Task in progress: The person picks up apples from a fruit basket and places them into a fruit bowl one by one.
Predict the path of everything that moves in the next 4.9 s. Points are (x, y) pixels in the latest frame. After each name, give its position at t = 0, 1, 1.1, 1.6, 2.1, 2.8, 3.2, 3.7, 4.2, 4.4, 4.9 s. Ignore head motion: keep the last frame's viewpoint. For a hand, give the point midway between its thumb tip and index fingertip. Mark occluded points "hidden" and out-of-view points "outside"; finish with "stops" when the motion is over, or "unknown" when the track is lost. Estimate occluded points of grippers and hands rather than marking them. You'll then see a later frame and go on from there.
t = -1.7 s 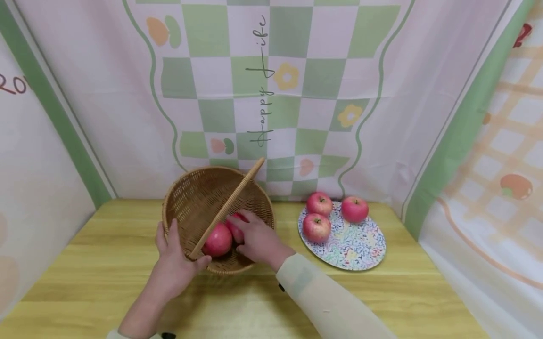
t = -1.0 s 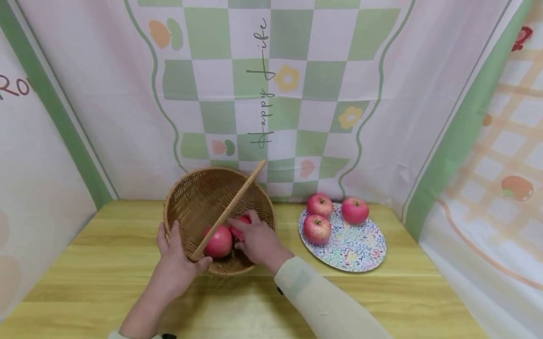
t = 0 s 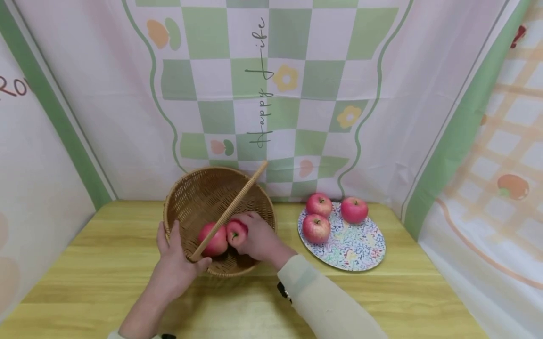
red apple: (238, 233) (243, 220) (244, 220) (257, 223) (287, 238) (344, 225) (381, 222) (382, 228) (370, 228) stops
right hand: (245, 230) (253, 215) (253, 215) (267, 217) (297, 232) (353, 220) (388, 215) (393, 222) (380, 221) stops

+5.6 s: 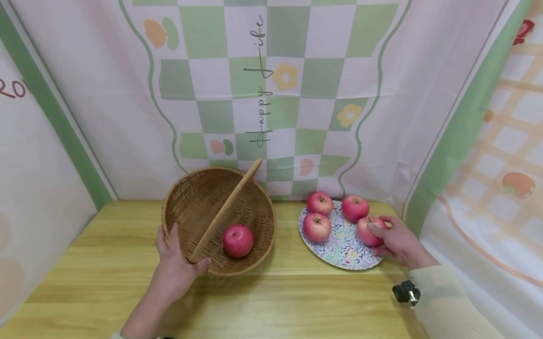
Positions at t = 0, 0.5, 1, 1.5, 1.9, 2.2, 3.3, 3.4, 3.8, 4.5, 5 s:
right hand: (385, 221) (390, 223) (399, 220) (389, 200) (330, 209) (294, 221) (241, 249) (242, 247) (245, 233) (242, 229) (245, 236)

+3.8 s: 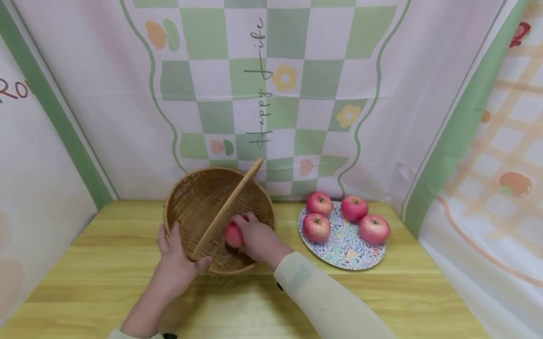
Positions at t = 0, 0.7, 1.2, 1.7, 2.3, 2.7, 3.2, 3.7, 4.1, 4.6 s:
red apple: (238, 234) (239, 234) (240, 235) (239, 238) (240, 228) (258, 229) (314, 230) (359, 232) (355, 244) hidden
wicker basket with handle: (220, 221) (220, 220) (221, 221) (220, 220) (218, 221) (211, 221) stops
left hand: (203, 238) (203, 238) (204, 237) (204, 237) (201, 239) (197, 240) (191, 240) (186, 235) (181, 231) unknown
right hand: (245, 233) (242, 229) (245, 236) (242, 237) (246, 222) (266, 218) (323, 220) (366, 221) (363, 234) unknown

